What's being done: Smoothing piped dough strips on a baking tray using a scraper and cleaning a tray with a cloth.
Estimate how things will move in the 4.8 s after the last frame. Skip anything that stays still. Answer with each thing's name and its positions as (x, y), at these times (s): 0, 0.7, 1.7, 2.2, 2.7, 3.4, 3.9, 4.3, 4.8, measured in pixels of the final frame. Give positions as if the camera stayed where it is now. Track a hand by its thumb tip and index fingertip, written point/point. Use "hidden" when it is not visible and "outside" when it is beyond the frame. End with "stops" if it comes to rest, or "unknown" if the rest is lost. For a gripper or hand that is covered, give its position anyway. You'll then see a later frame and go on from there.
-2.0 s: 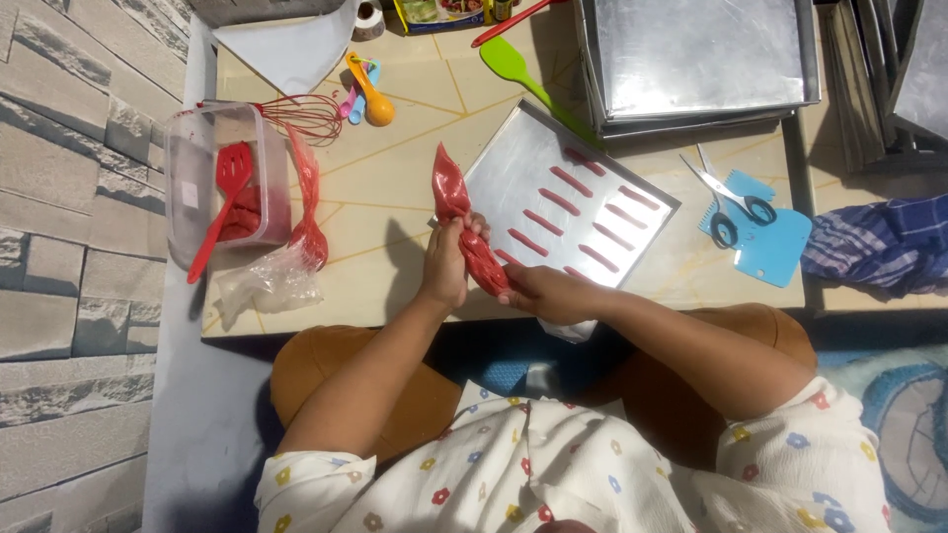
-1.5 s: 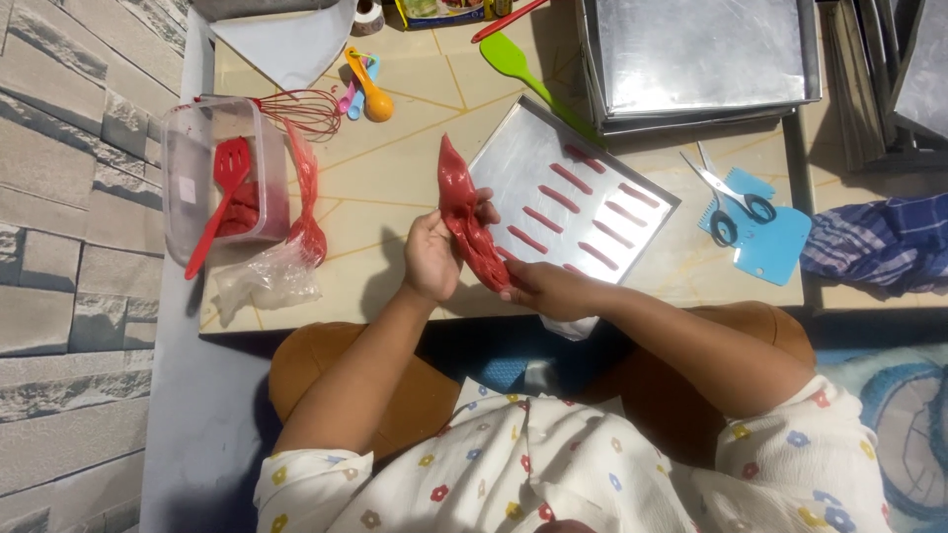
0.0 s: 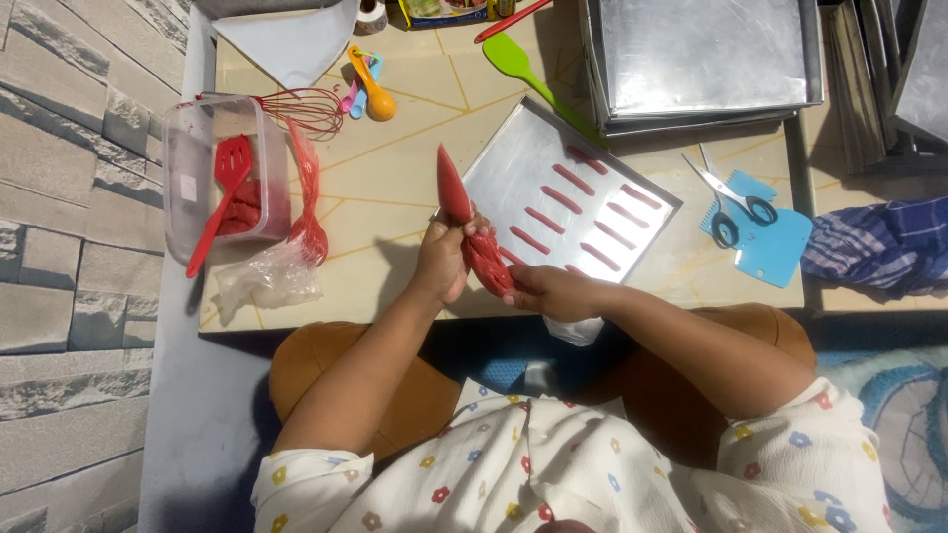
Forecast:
piping bag of red dough: (477, 246) (481, 247) (530, 291) (540, 267) (509, 271) (502, 273) (509, 275) (516, 278) (522, 283)
left hand: (476, 227)/(471, 216) (472, 215)/(475, 220) (541, 269)/(549, 274) (561, 299)/(554, 292) (537, 306)/(521, 296) (526, 302)/(509, 297) (536, 312)/(521, 303) (544, 314)/(530, 307) (548, 318)/(536, 315)
right hand: (506, 301)/(500, 302) (503, 303)/(501, 309) (510, 243)/(506, 240) (522, 195)/(519, 191) (471, 223)/(485, 230) (456, 222)/(481, 232) (463, 225)/(489, 239) (468, 229)/(493, 245) (478, 232)/(500, 249)

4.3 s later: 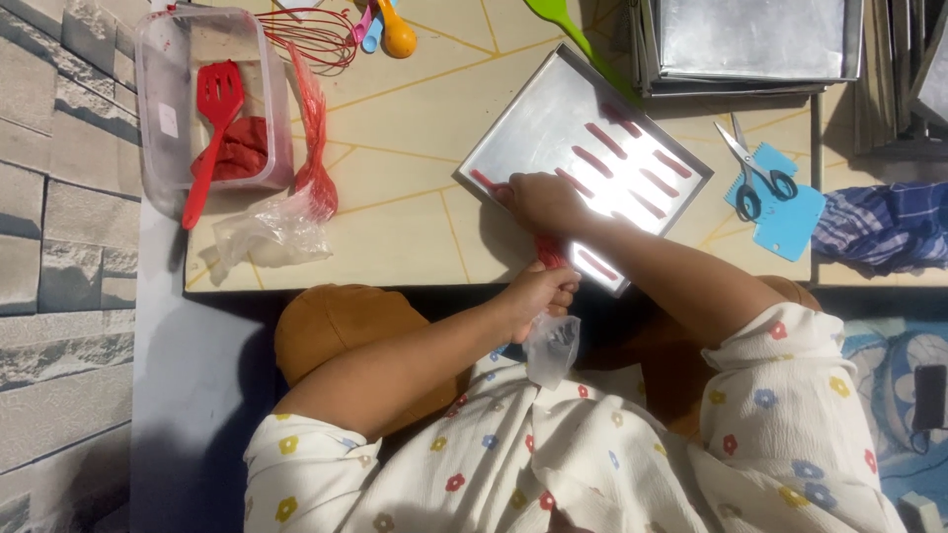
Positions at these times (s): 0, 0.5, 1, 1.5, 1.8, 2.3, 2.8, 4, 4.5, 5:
piping bag of red dough: (547, 246) (555, 251) (560, 256) (571, 254) (566, 238) (559, 233) (552, 223) (552, 226) (562, 232) (569, 239)
left hand: (579, 284)/(565, 276) (585, 288)/(574, 286) (588, 292)/(577, 289) (597, 295)/(586, 286) (590, 281)/(579, 264) (586, 272)/(574, 253) (583, 261)/(568, 244) (589, 263)/(564, 252) (594, 269)/(572, 256) (595, 274)/(582, 265)
right hand: (495, 190)/(517, 209) (505, 194)/(525, 213) (517, 199)/(531, 218) (526, 203)/(542, 219) (540, 178)/(546, 179) (519, 164)/(524, 169) (511, 153)/(522, 166) (512, 168)/(524, 180) (520, 166)/(532, 186) (530, 177)/(541, 192)

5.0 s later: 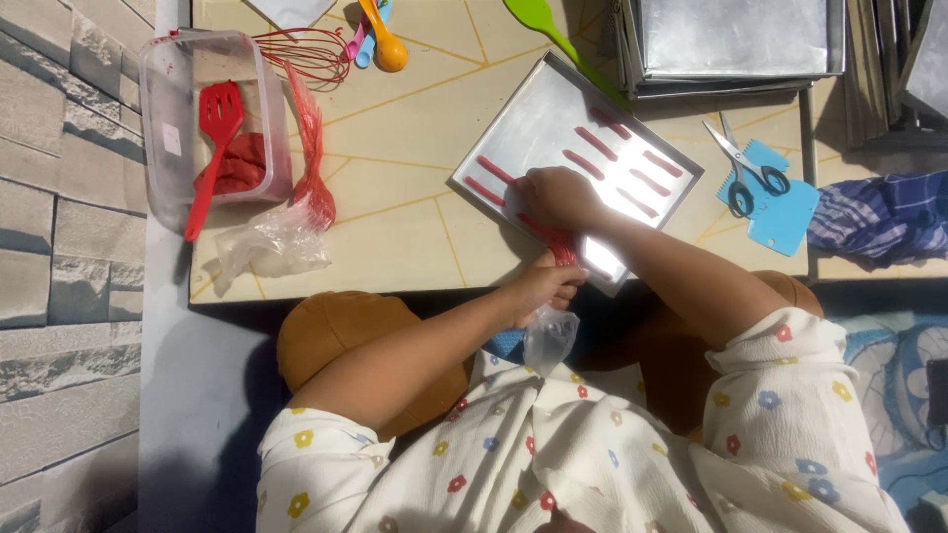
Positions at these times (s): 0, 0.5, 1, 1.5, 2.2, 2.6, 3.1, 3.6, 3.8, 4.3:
piping bag of red dough: (561, 243) (567, 249) (573, 225) (540, 188) (559, 209) (541, 215) (533, 221) (531, 229) stops
left hand: (587, 276)/(573, 267) (592, 283)/(580, 270) (588, 261)/(573, 244) (559, 222)/(552, 191) (554, 199)/(530, 177) (562, 213)/(533, 183) (550, 205)/(546, 175) (538, 214)/(532, 230) (539, 203)/(543, 219) (524, 193)/(532, 218)
right hand: (522, 184)/(534, 198) (535, 196)/(548, 207) (571, 163)/(557, 158) (542, 204)/(529, 188) (540, 211)/(534, 215) (522, 229)/(529, 217) (515, 244)/(521, 225) (517, 254)/(525, 234) (513, 251)/(518, 231) (511, 257)/(516, 240)

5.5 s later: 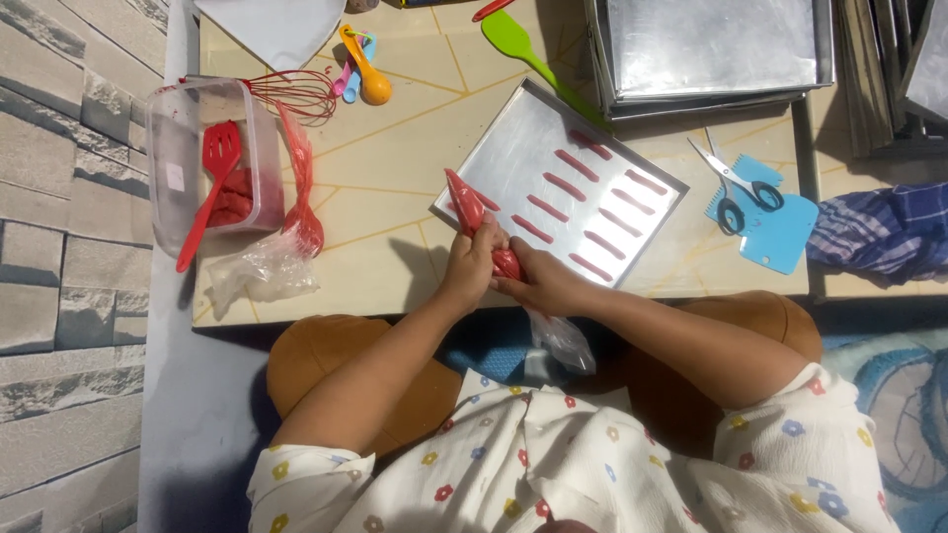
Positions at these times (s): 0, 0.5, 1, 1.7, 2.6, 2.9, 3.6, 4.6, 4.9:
piping bag of red dough: (501, 256) (499, 254) (518, 244) (561, 256) (537, 220) (528, 223) (525, 225) (544, 238) (550, 243)
left hand: (491, 217)/(501, 243) (484, 221)/(493, 238) (518, 214)/(526, 203) (581, 276)/(571, 248) (564, 229)/(550, 235) (548, 228)/(536, 238) (547, 231)/(544, 263) (567, 255)/(557, 271) (573, 261)/(559, 267)
right hand: (491, 285)/(494, 266) (490, 285)/(492, 265) (501, 267)/(504, 253) (536, 198)/(536, 207) (498, 177)/(512, 179) (491, 176)/(510, 181) (494, 188)/(513, 191) (511, 187)/(528, 202) (516, 188)/(533, 205)

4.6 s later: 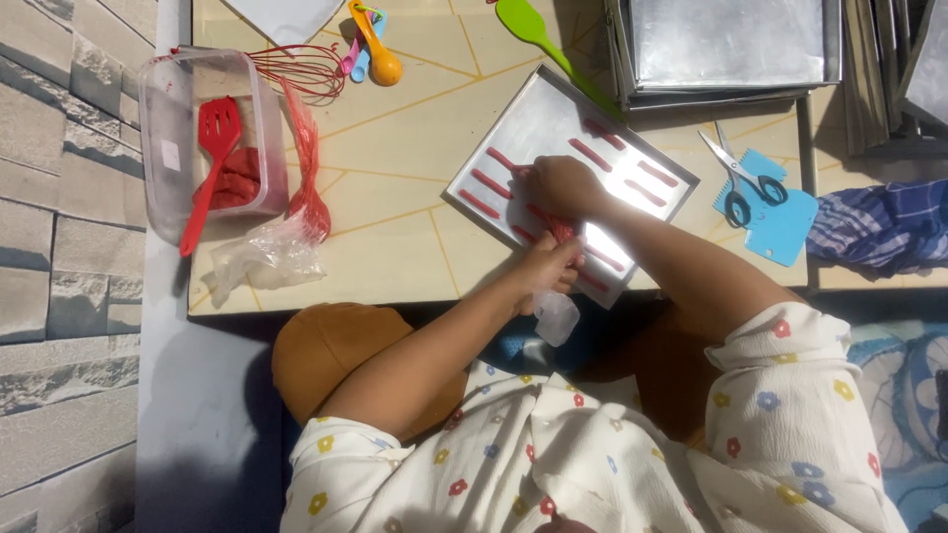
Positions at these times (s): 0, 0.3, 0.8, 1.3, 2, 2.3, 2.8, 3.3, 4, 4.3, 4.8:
piping bag of red dough: (560, 227) (565, 231) (571, 234) (585, 217) (567, 199) (567, 200) (570, 202) (575, 208) stops
left hand: (588, 243)/(577, 259) (593, 249)/(577, 256) (598, 264)/(585, 265) (594, 256)/(582, 243) (578, 238)/(573, 213) (580, 237)/(576, 220) (577, 239)/(573, 227) (583, 249)/(583, 230) stops
right hand: (524, 174)/(539, 190) (529, 175)/(544, 194) (538, 186)/(552, 202) (559, 176)/(563, 171) (584, 154)/(556, 156) (576, 162)/(555, 167) (574, 163)/(565, 169) (574, 175)/(563, 170) (580, 164)/(579, 161) stops

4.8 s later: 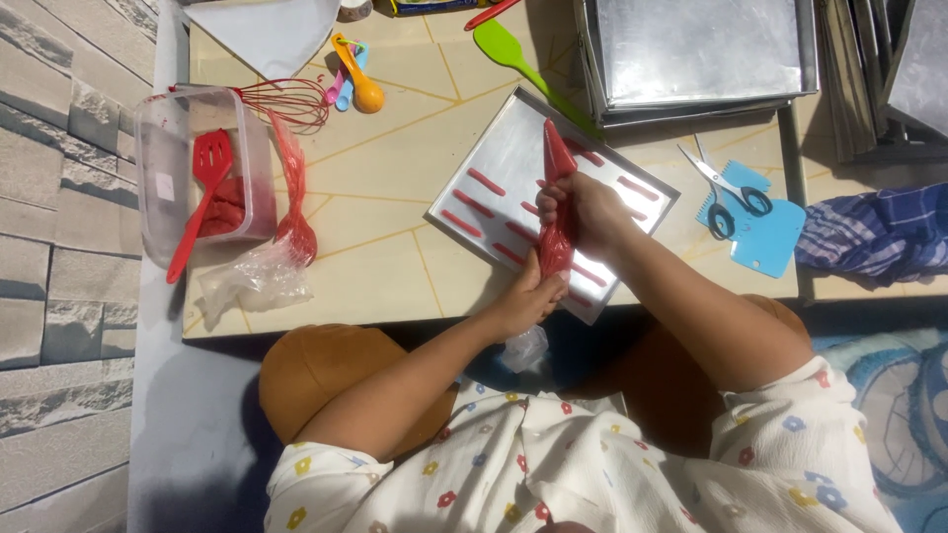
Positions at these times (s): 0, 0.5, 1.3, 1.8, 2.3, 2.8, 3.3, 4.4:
piping bag of red dough: (557, 231) (564, 230) (541, 212) (534, 208) (541, 213) (550, 223) (557, 228) (574, 222)
left hand: (563, 276)/(561, 250) (569, 270)/(567, 252) (557, 235)/(550, 240) (554, 220)/(543, 236) (563, 229)/(551, 243) (570, 240)/(559, 251) (579, 246)/(565, 257) (581, 257)/(578, 242)
right hand: (555, 192)/(555, 185) (568, 155)/(549, 167) (504, 155)/(520, 161) (498, 154)/(517, 164) (508, 169)/(525, 175) (522, 179)/(534, 179) (527, 179)/(539, 183) (580, 175)/(563, 183)

